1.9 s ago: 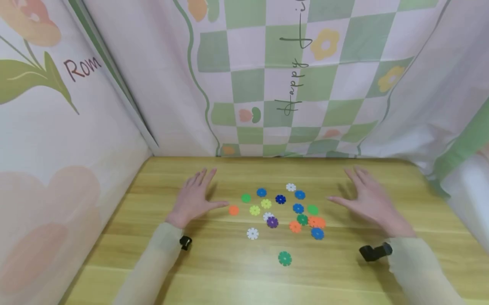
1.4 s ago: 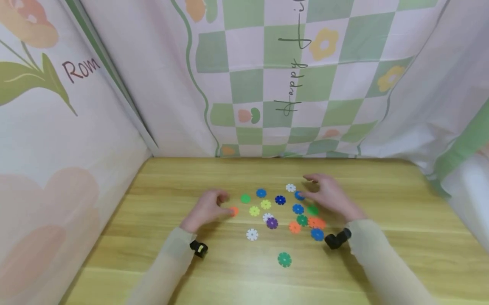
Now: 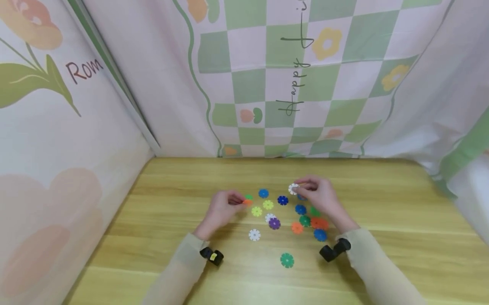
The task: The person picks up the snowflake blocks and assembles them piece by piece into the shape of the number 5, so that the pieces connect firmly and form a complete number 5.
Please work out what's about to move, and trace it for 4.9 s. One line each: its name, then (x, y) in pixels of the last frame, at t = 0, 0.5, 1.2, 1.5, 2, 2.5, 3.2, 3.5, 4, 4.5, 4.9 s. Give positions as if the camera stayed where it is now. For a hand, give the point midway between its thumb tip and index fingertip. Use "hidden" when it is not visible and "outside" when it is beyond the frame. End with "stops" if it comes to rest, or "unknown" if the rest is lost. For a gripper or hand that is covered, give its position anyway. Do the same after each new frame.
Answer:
orange snowflake block: (248, 202) (259, 204) (267, 207) (269, 209) (269, 209) (272, 205) (278, 207) (279, 208) stops
white snowflake block: (293, 189) (284, 196) (281, 206) (281, 207) (278, 207) (281, 204) (287, 208) stops
left hand: (258, 204) (269, 206) (277, 209) (279, 210) (280, 211) (283, 208) (269, 210) (268, 211) (269, 211) (269, 211) (272, 208)
right hand: (304, 186) (297, 193) (294, 200) (294, 202) (292, 203) (293, 205) (295, 210) stops

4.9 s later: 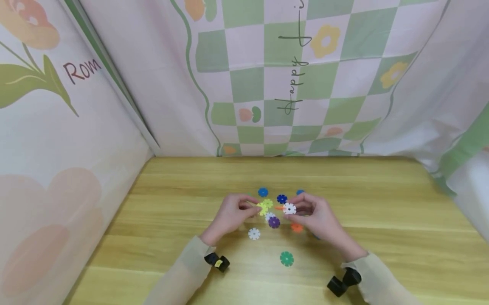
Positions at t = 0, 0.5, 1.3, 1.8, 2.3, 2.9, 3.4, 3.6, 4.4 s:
yellow snowflake block: (263, 209) (266, 207) (270, 209) (271, 211) (274, 208) stops
left hand: (271, 207) (274, 205) (279, 208) (281, 209) (272, 200) (259, 197) stops

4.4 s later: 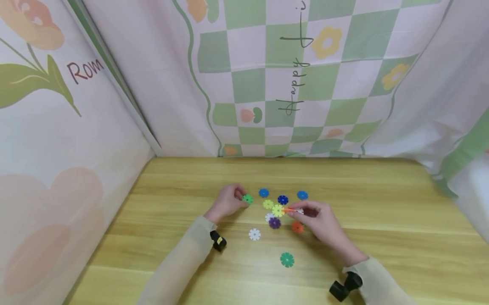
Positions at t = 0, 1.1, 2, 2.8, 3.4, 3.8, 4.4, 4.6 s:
light green snowflake block: (248, 199) (258, 204) (264, 210) (267, 213) (268, 214) (269, 217) (275, 211) (276, 210)
left hand: (258, 199) (268, 207) (274, 212) (277, 213) (277, 216) (278, 218) (268, 229) (267, 233)
right hand: (299, 211) (299, 211) (297, 210) (289, 213) (288, 216) (288, 218) (296, 212) (296, 212)

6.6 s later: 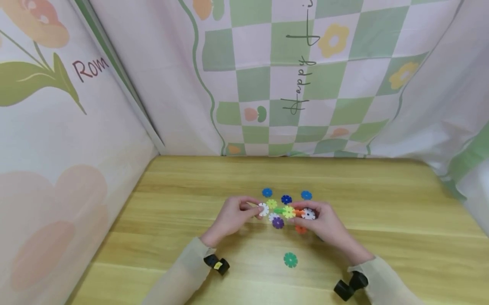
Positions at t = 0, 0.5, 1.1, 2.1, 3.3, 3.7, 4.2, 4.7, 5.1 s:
orange snowflake block: (299, 213) (297, 214) (297, 215) (297, 215) (310, 212) (310, 212) (311, 212) stops
white snowflake block: (308, 214) (306, 214) (306, 216) (307, 217) hidden hidden hidden hidden (321, 213)
light green snowflake block: (279, 211) (277, 212) (277, 212) (278, 213) (290, 212) (290, 211) (292, 210) stops
white snowflake block: (263, 209) (266, 212) (268, 212) (269, 214) (280, 211) (281, 210) (282, 209) (283, 208) (285, 205)
left hand: (273, 207) (276, 209) (278, 210) (279, 211) (278, 191) (281, 195) (279, 197) (275, 203) (278, 205)
right hand: (299, 213) (297, 214) (296, 215) (295, 217) (306, 215) (307, 214) (308, 213) stops

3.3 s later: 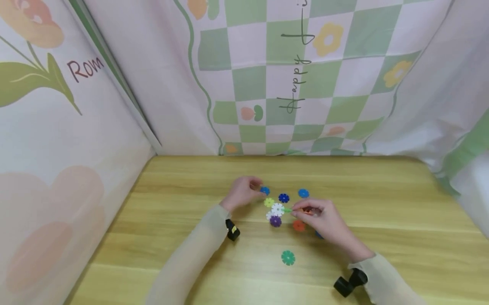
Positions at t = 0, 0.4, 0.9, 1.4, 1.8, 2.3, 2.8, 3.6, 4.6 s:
white snowflake block: hidden hidden hidden hidden (318, 211) (319, 211) (320, 211) hidden (310, 235)
yellow snowflake block: hidden hidden hidden hidden hidden (302, 203) (302, 203) hidden (296, 219)
light green snowflake block: (287, 210) (288, 209) (289, 209) (289, 208) (290, 206) (293, 202) (293, 201) (293, 205) (291, 210)
white snowflake block: (277, 209) (278, 208) (279, 208) (280, 206) (282, 203) (283, 200) stops
blue snowflake block: (264, 191) (265, 192) (265, 197) (261, 199) (265, 200) (273, 203) (273, 202) (276, 205) (277, 205)
left hand: (275, 189) (278, 193) (276, 196) (272, 201) (275, 204) (284, 206) (285, 205) (287, 208) (290, 207)
right hand: (303, 213) (304, 212) (305, 210) (305, 210) (306, 208) (307, 201) (307, 201) (302, 203) (300, 201)

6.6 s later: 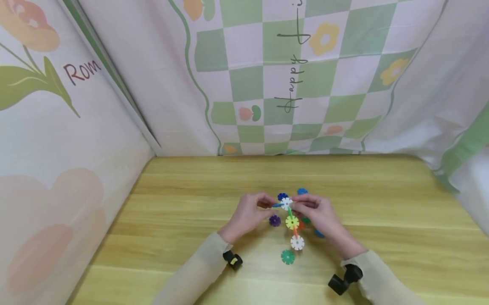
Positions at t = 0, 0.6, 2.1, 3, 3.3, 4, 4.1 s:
white snowflake block: (286, 203) (294, 202) (294, 201) (290, 201) (291, 200) (294, 205) (296, 204)
blue snowflake block: (277, 205) (285, 204) (284, 204) (282, 204) (283, 203) (287, 202) (289, 201)
left hand: (287, 209) (282, 201) (283, 206) (283, 204) (283, 202) (285, 196) (282, 194)

